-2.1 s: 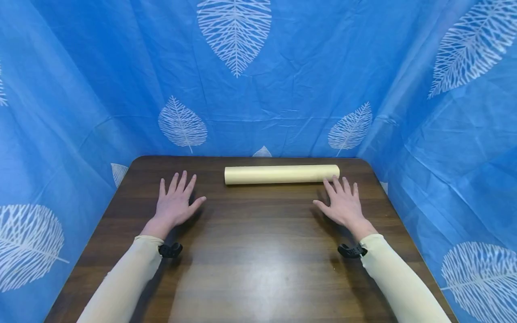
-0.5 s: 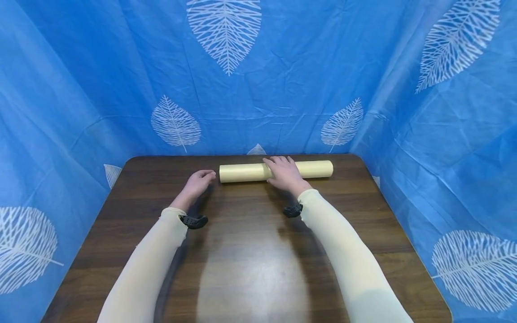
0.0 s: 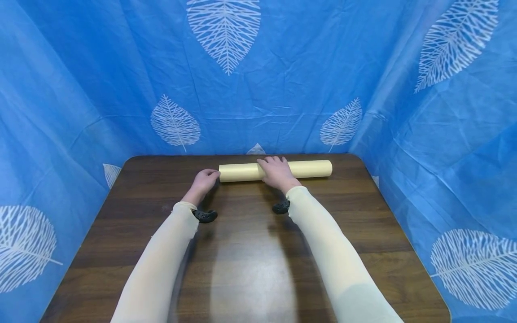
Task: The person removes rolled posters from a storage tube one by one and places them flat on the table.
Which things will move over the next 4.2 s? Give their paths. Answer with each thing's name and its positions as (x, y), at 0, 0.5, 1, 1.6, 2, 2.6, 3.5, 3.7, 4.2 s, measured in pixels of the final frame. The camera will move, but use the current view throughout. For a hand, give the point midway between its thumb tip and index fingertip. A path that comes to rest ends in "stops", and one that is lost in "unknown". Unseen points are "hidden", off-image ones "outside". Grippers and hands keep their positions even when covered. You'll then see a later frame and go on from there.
pale yellow storage tube: (275, 170) (276, 171) (276, 171) (276, 171) (275, 171) (276, 171) (287, 172) stops
left hand: (218, 172) (221, 172) (222, 173) (222, 173) (222, 173) (223, 174) (235, 177) stops
right hand: (261, 169) (259, 170) (259, 169) (260, 170) (259, 170) (259, 171) (272, 172) (271, 171) (239, 175)

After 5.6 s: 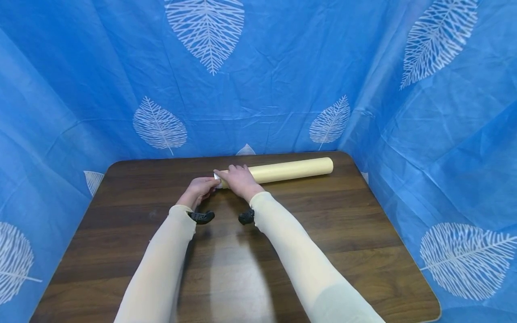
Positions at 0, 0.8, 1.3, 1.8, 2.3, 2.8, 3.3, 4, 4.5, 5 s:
white-backed group photo poster: (217, 179) (216, 181) (215, 181) (213, 181) (212, 181) (212, 181) (211, 180) (209, 181) stops
left hand: (221, 181) (215, 182) (214, 181) (207, 182) (208, 182) (208, 181) (206, 182) (201, 183) (199, 183) (197, 184)

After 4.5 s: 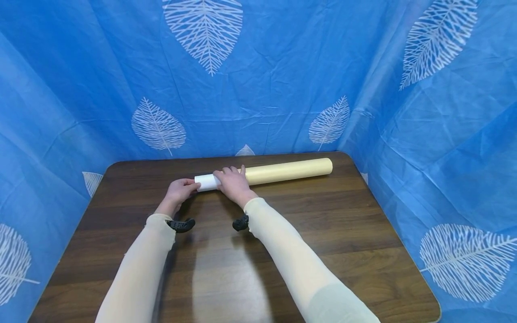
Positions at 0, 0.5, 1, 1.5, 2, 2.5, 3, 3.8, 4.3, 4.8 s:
white-backed group photo poster: (208, 182) (206, 182) (205, 183) (202, 183) (200, 184) (198, 184) stops
left hand: (198, 184) (196, 185) (193, 185) (188, 186) (185, 187) (179, 187) (175, 188) stops

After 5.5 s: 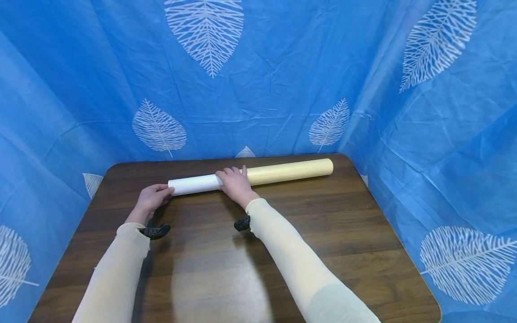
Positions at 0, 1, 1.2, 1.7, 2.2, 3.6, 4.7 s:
white-backed group photo poster: (195, 185) (191, 185) (190, 185) (189, 186) (188, 186) (185, 187) (181, 187)
left hand: (171, 188) (162, 190) (161, 190) (158, 191) (156, 191) (149, 193) (140, 195)

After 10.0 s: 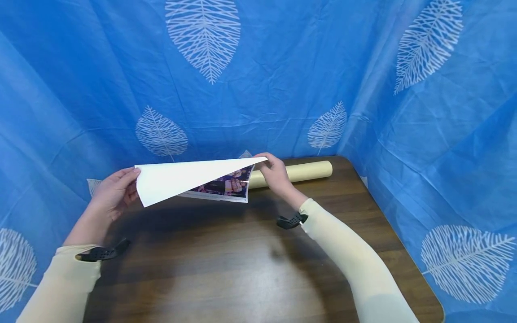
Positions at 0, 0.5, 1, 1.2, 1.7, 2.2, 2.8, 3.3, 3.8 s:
white-backed group photo poster: (200, 178) (214, 185) (223, 194) (224, 203) (221, 216) (218, 211) (227, 207) (236, 192) (246, 201)
right hand: (256, 160) (267, 162) (264, 167) (261, 169) (253, 176) (258, 181) (265, 183) (265, 191) (278, 193)

